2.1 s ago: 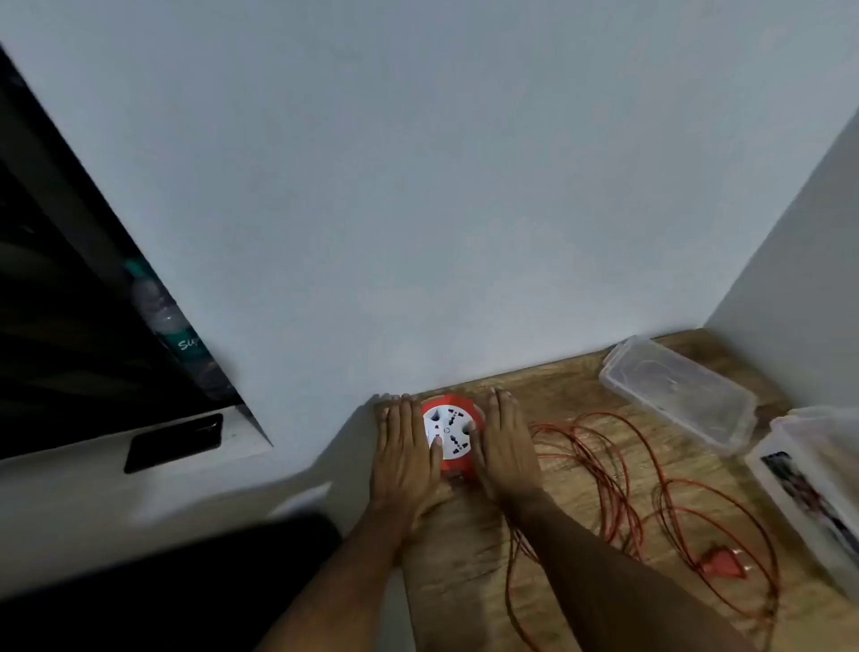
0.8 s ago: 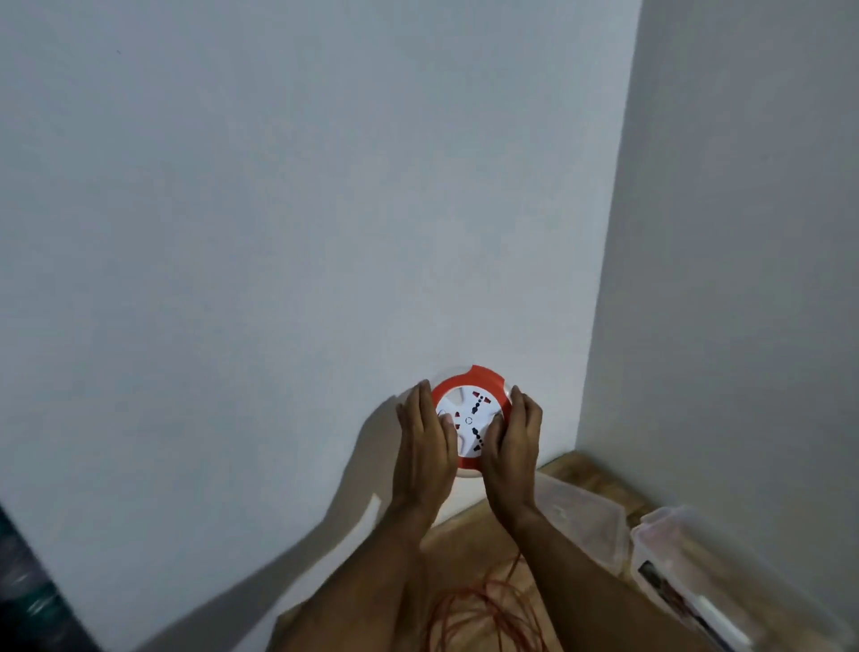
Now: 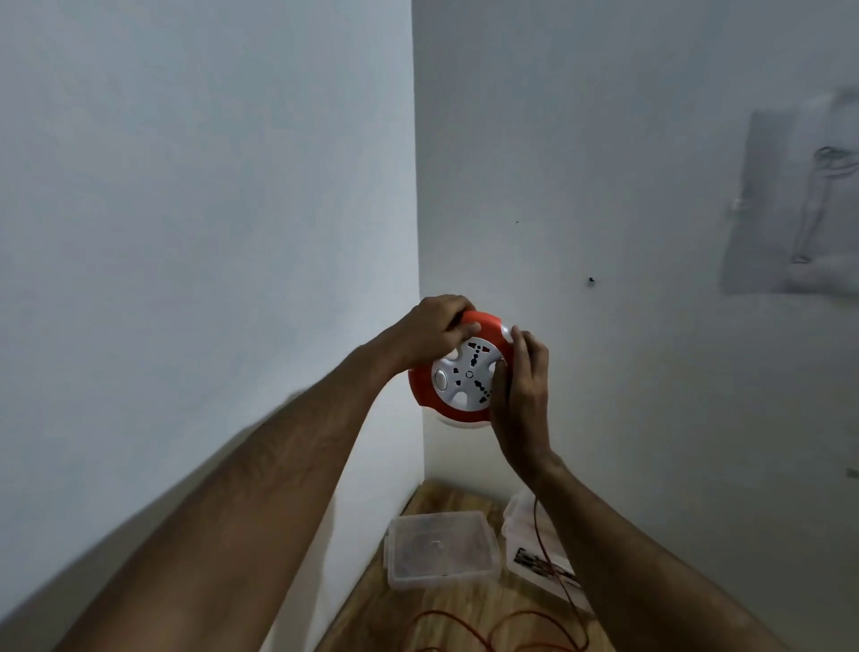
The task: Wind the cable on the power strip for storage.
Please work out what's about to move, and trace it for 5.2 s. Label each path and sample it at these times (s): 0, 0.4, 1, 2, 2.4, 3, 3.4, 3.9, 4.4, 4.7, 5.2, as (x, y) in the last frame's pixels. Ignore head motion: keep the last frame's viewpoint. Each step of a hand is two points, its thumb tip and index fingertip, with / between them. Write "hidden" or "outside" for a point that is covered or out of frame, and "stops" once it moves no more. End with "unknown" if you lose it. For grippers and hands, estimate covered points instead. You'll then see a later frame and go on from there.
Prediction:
round red and white extension reel with cable: (466, 370) (495, 370) (530, 377) (554, 392) (568, 394) (561, 386) (555, 389) (549, 391) (555, 396) (550, 384) (559, 385)
left hand: (477, 324)/(473, 321) (505, 333)/(515, 317) (542, 338)/(548, 326) (568, 355)/(572, 346) (581, 355)/(583, 343) (575, 338)/(574, 328) (567, 339)/(568, 328) (565, 339)/(565, 329) (577, 350)/(574, 337) (562, 329)/(560, 320) (576, 329)/(576, 319)
right hand: (501, 359)/(513, 332) (528, 360)/(544, 332) (564, 365)/(579, 336) (530, 400)/(567, 374) (587, 377)/(585, 388) (553, 389)/(569, 360) (560, 425)/(547, 376) (538, 412)/(554, 365) (569, 378)/(570, 410) (563, 381)/(575, 387) (566, 427)/(556, 371)

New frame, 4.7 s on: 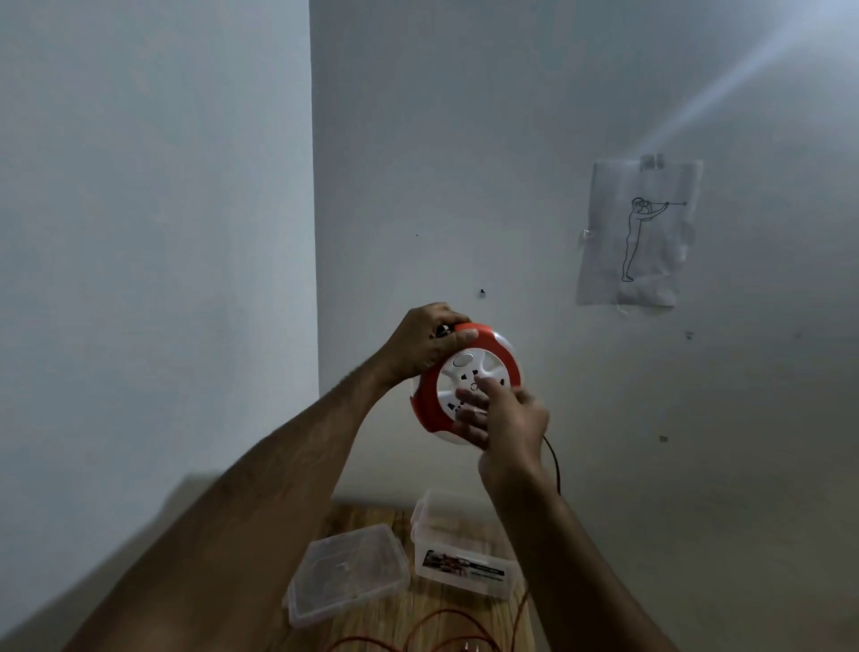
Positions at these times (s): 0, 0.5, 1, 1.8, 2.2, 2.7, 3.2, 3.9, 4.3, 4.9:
round red and white extension reel with cable: (467, 382) (475, 383) (469, 380) (464, 387) (462, 388) (463, 393) (460, 392) (465, 397) (466, 397) (463, 404)
left hand: (477, 331)/(472, 324) (489, 330)/(486, 322) (487, 329)/(482, 320) (476, 332)/(473, 322) (480, 334)/(475, 322) (481, 340)/(476, 328) (472, 337)/(470, 331) (481, 345)/(478, 334) (485, 345)/(480, 333) (478, 354)/(475, 343)
right hand: (480, 378)/(489, 383) (481, 421)/(472, 370) (466, 360)/(479, 374) (480, 434)/(457, 383) (455, 415)/(465, 368) (457, 375)/(486, 390) (465, 386)/(482, 380) (470, 441)/(463, 386) (454, 386)/(493, 377) (477, 389)/(473, 411)

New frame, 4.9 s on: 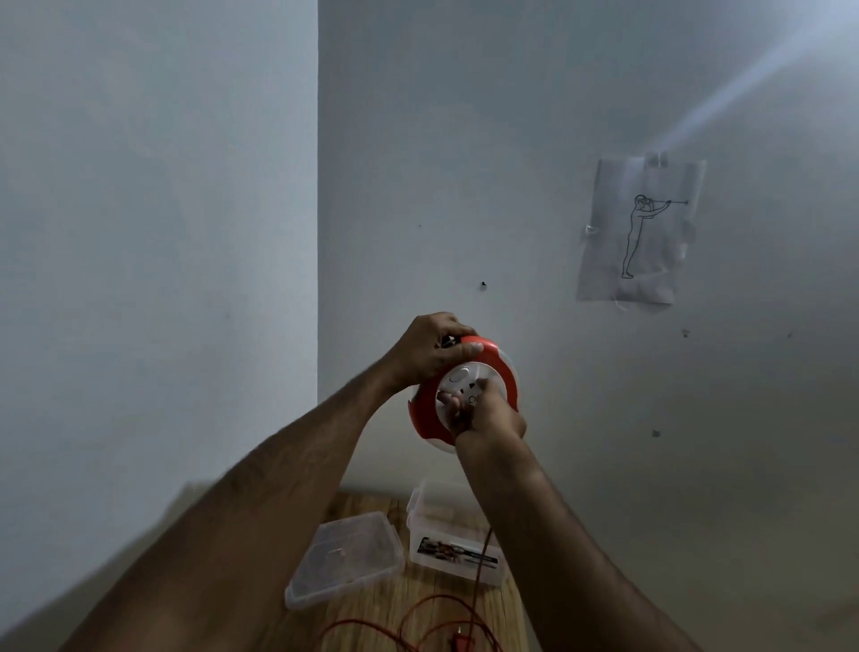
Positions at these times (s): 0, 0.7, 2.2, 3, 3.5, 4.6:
right hand: (479, 378)/(474, 399) (478, 426)/(458, 376) (474, 367)/(477, 396) (475, 429)/(452, 385) (474, 421)/(447, 383) (477, 380)/(468, 404)

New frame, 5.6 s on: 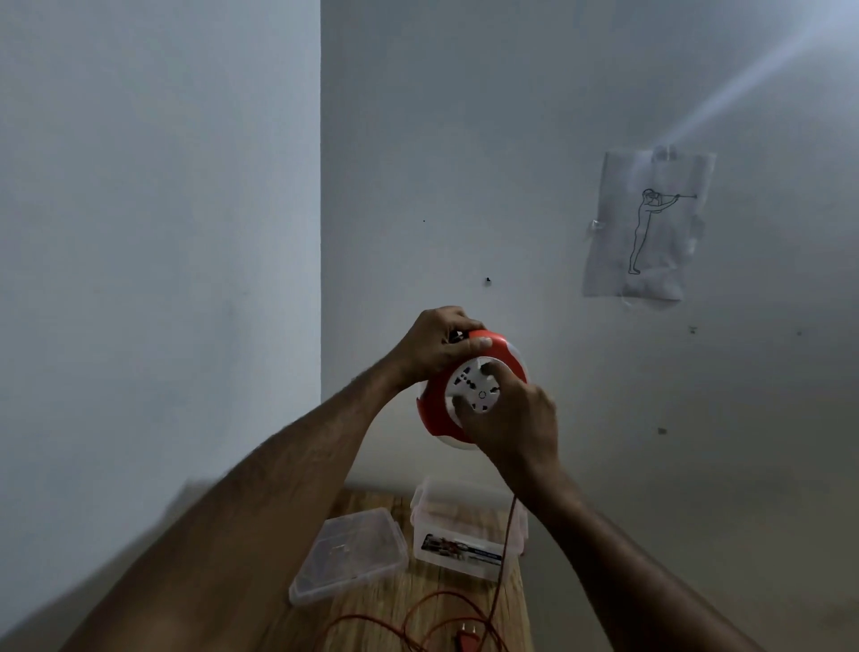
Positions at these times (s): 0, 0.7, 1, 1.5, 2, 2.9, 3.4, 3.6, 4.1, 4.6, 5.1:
round red and white extension reel with cable: (472, 389) (464, 397) (461, 398) (461, 401) (473, 399) (467, 404) (469, 442) (471, 464) (481, 498) (481, 549) (469, 628)
left hand: (489, 337)/(487, 327) (485, 349)/(481, 339) (481, 348)/(476, 338) (486, 355)/(482, 341) (494, 353)/(490, 339) (484, 356)/(480, 345) (485, 397)/(478, 384) (486, 419)/(480, 405) (491, 453)/(488, 440) (495, 505)/(491, 489) (481, 573)/(478, 550)
right hand: (454, 396)/(484, 363) (476, 391)/(485, 394) (475, 438)/(451, 401) (463, 435)/(460, 385) (464, 388)/(501, 385) (480, 445)/(455, 402) (465, 479)/(464, 427) (465, 494)/(467, 449) (466, 511)/(484, 480) (466, 554)/(492, 531) (449, 637)/(490, 597)

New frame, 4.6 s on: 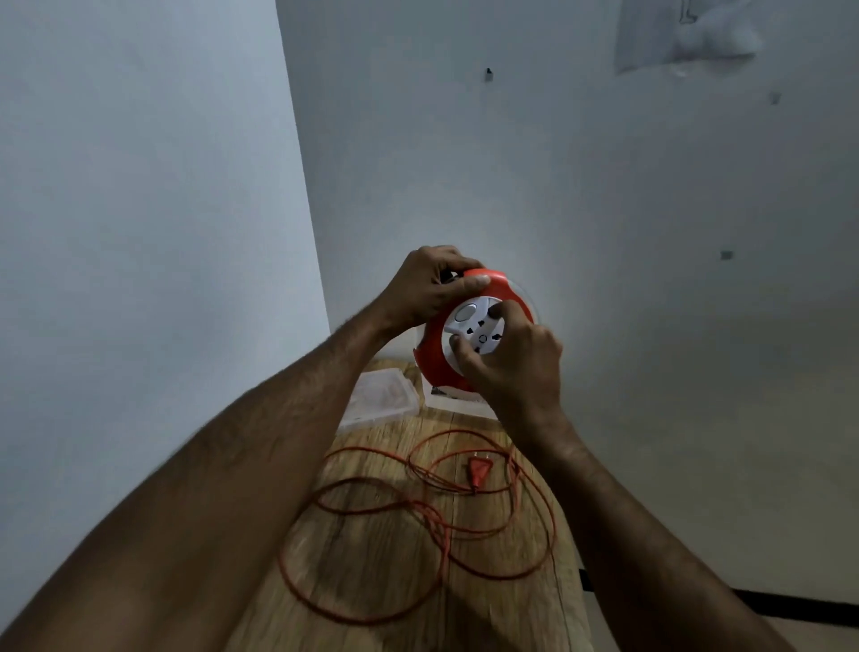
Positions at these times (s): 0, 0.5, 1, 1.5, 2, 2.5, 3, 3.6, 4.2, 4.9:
round red and white extension reel with cable: (474, 331) (448, 386) (411, 397) (399, 378) (408, 386) (392, 381) (377, 379) (389, 375) (385, 377) (362, 386)
left hand: (488, 274)/(486, 268) (458, 316)/(458, 304) (407, 330)/(409, 312) (376, 323)/(371, 299) (374, 334)/(374, 316) (358, 322)/(359, 303) (348, 321)/(346, 290) (361, 312)/(359, 279) (385, 320)/(378, 282) (356, 319)/(355, 291)
right hand: (452, 330)/(487, 310) (416, 385)/(471, 345) (380, 393)/(441, 352) (375, 362)/(429, 354) (393, 371)/(404, 377) (398, 423)/(356, 372) (383, 432)/(352, 394) (353, 378)/(408, 338) (369, 365)/(412, 360) (366, 410)/(351, 380)

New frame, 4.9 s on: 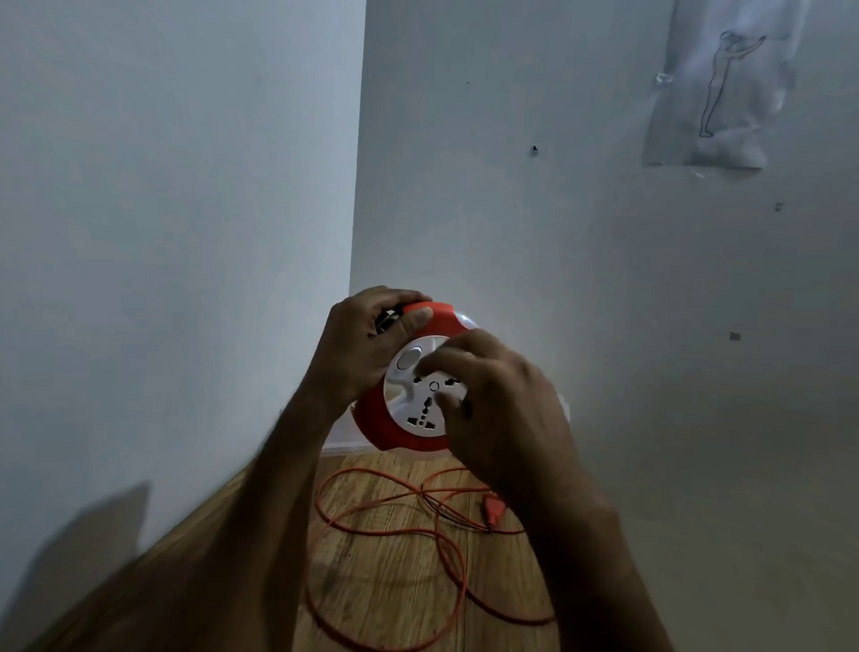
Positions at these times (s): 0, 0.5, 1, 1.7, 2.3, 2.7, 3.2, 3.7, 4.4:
round red and white extension reel with cable: (423, 378) (419, 380) (450, 390) (425, 380) (437, 382) (453, 387) (458, 390) (426, 380) (444, 386)
left hand: (428, 312)/(423, 293) (419, 313)/(416, 295) (459, 326)/(456, 306) (423, 314)/(421, 295) (440, 315)/(437, 297) (464, 328)/(457, 306) (465, 327)/(459, 307) (425, 315)/(419, 295) (448, 319)/(441, 299)
right hand: (427, 398)/(418, 367) (412, 441)/(398, 390) (427, 375)/(470, 369) (430, 424)/(413, 361) (407, 396)/(446, 354) (459, 371)/(454, 394) (482, 370)/(470, 378) (446, 427)/(405, 359) (415, 385)/(458, 351)

